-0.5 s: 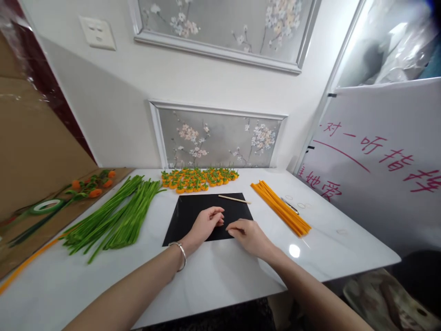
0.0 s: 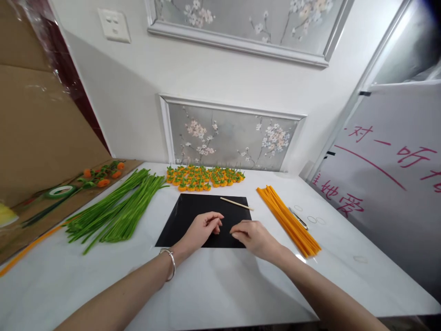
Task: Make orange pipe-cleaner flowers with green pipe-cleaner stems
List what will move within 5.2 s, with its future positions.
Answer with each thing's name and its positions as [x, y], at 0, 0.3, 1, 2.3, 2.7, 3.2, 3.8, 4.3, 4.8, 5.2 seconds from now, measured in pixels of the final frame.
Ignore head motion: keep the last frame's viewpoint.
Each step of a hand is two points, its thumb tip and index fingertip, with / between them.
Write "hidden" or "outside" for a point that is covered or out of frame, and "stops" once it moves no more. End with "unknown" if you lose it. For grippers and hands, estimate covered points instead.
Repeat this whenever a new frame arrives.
orange pipe cleaner: hidden hidden hidden [222, 216] [218, 232] [159, 277] [193, 255] [198, 240] stops
orange pipe cleaner: hidden hidden hidden [225, 218] [222, 236] [260, 225] [259, 234] [259, 233] [252, 224] [253, 225]
left hand: [220, 220]/[225, 220] [220, 218]/[224, 219] [223, 219]/[224, 220] [209, 207]/[212, 205] [205, 208]/[207, 210] [201, 200]/[202, 201] [219, 208]/[221, 210] [223, 204]/[225, 205] [222, 200]/[222, 209] [223, 199]/[222, 209]
right hand: [236, 232]/[229, 236] [262, 211]/[258, 215] [280, 207]/[279, 211] [238, 227]/[238, 233] [211, 216]/[213, 213] [226, 200]/[223, 201] [222, 205]/[222, 214] [226, 203]/[225, 201] stops

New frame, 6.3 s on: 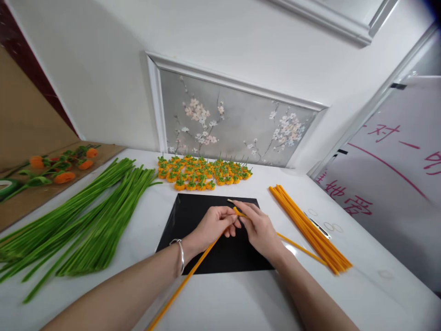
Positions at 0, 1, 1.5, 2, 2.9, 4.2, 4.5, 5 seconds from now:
orange pipe cleaner: [194, 268] [184, 265] [185, 270] [183, 268] [190, 265] [238, 227] [164, 278] [241, 226]
orange pipe cleaner: [285, 239] [288, 231] [288, 231] [291, 246] [289, 241] [297, 249] [297, 241] [299, 242]
left hand: [239, 216]/[238, 224] [237, 209]/[235, 226] [238, 223]/[234, 226] [234, 219]/[240, 224] [236, 208]/[238, 221] [234, 226]/[233, 237] stops
right hand: [244, 216]/[233, 203] [249, 216]/[240, 217] [244, 218]/[241, 223] [245, 216]/[239, 221] [245, 216]/[242, 226] [242, 219]/[250, 234] [249, 215]/[249, 226] [258, 225]/[249, 232]

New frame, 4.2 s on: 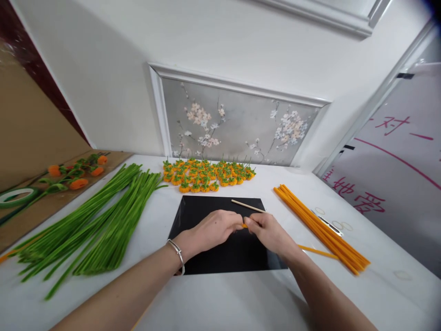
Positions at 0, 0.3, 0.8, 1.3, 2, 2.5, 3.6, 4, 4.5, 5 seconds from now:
wooden stick: [248, 206] [248, 206] [248, 206] [248, 206] [248, 206] [254, 204] [249, 244] [254, 233] [244, 219] [241, 218]
orange pipe cleaner: [243, 226] [172, 277] [245, 226] [262, 203] [243, 213] [255, 197] [236, 234] [237, 230] [237, 229] [234, 227]
orange pipe cleaner: [303, 247] [303, 240] [304, 240] [370, 241] [358, 287] [370, 292] [357, 285] [360, 284] [367, 287] [376, 283]
left hand: [239, 226]/[238, 237] [238, 226]/[239, 237] [239, 226]/[241, 237] [225, 207]/[225, 215] [235, 207]/[237, 215] [245, 203]/[246, 205] [237, 248]/[229, 249] [240, 233]/[240, 231] [232, 221]/[231, 228] [229, 224]/[226, 232]
right hand: [246, 219]/[255, 233] [253, 214]/[253, 226] [262, 224]/[254, 232] [312, 208]/[300, 212] [251, 213]/[244, 211] [264, 204]/[256, 196] [241, 229]/[234, 237] [241, 227]/[239, 238] [240, 236]/[238, 240] [248, 227]/[242, 232]

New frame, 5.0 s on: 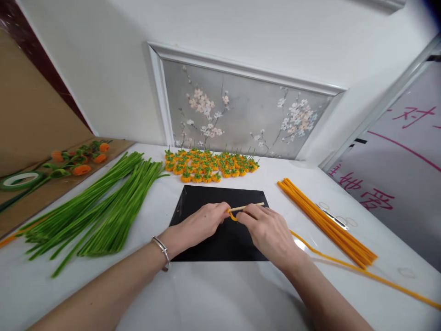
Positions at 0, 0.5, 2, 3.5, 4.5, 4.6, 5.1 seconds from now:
wooden stick: [241, 208] [248, 229] [259, 238] [265, 233] [257, 226] [259, 229] [265, 226]
orange pipe cleaner: [234, 217] [239, 220] [244, 228] [247, 225] stops
orange pipe cleaner: [379, 279] [374, 273] [383, 281] [379, 269] [341, 249] [343, 249] [354, 254]
left hand: [229, 214]/[226, 221] [231, 226]/[229, 233] [237, 231]/[242, 229] [238, 227]/[250, 224] [232, 220]/[238, 227] [235, 222]/[240, 228] [235, 220]/[254, 216]
right hand: [248, 217]/[241, 222] [246, 214]/[244, 215] [250, 215]/[250, 219] [251, 216]/[250, 223] [253, 212]/[249, 214] [254, 213]/[250, 216] [248, 226]/[252, 239]

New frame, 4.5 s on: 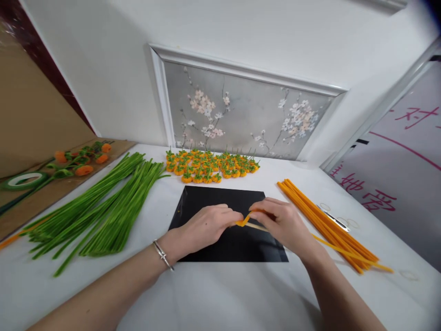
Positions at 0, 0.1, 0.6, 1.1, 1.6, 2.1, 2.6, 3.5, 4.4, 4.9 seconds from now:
wooden stick: [257, 227] [259, 230] [264, 227] [247, 209] [242, 213] [242, 219] [243, 221] [242, 222] [260, 239] [254, 219]
orange pipe cleaner: [244, 222] [246, 224] [246, 223] [238, 214] [237, 215] [237, 222] [235, 223] [235, 224] [241, 229] [239, 219]
orange pipe cleaner: [341, 250] [344, 251] [355, 255] [340, 250] [336, 244] [332, 245] [332, 246] [331, 247] [329, 245] [325, 245]
left hand: [233, 220]/[238, 227] [235, 223]/[240, 229] [236, 221]/[254, 216] [224, 211]/[237, 211] [224, 215]/[232, 218] [229, 224]/[238, 235] [237, 229]/[239, 235] [237, 231]/[239, 235] [245, 240]/[238, 239] [237, 221]/[238, 222]
right hand: [253, 212]/[249, 215] [254, 213]/[250, 217] [249, 226]/[252, 240] [250, 223]/[252, 234] [250, 215]/[246, 217] [249, 216]/[244, 221] [249, 218]/[245, 222] [248, 220]/[244, 226] [248, 220]/[247, 227] [246, 228]/[246, 237]

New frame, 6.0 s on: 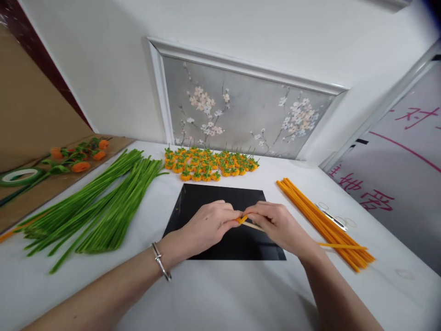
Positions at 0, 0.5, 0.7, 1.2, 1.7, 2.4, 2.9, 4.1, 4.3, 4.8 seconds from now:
wooden stick: [252, 225] [261, 228] [255, 218] [242, 209] [253, 222] [250, 209] [241, 206] [235, 214] [239, 219] [255, 232]
orange pipe cleaner: [241, 220] [243, 221] [241, 217] [233, 211] [241, 218] [238, 209] [227, 210] [230, 215] [232, 219] [237, 226]
orange pipe cleaner: [327, 246] [330, 246] [316, 244] [307, 237] [315, 240] [314, 240] [308, 254] [290, 221] [295, 220] [299, 225]
left hand: [240, 221]/[239, 229] [243, 224]/[254, 218] [238, 214]/[247, 213] [230, 207]/[238, 206] [237, 217]/[244, 218] [234, 209]/[245, 206] [226, 212]/[236, 215] [228, 214]/[236, 215] [232, 220]/[238, 218] [238, 229]/[247, 218]
right hand: [251, 213]/[243, 219] [248, 221]/[251, 233] [241, 228]/[240, 238] [246, 221]/[242, 228] [251, 205]/[253, 217] [243, 213]/[241, 223] [243, 206]/[241, 209] [237, 219]/[237, 220] [244, 213]/[240, 214] [243, 216]/[250, 225]

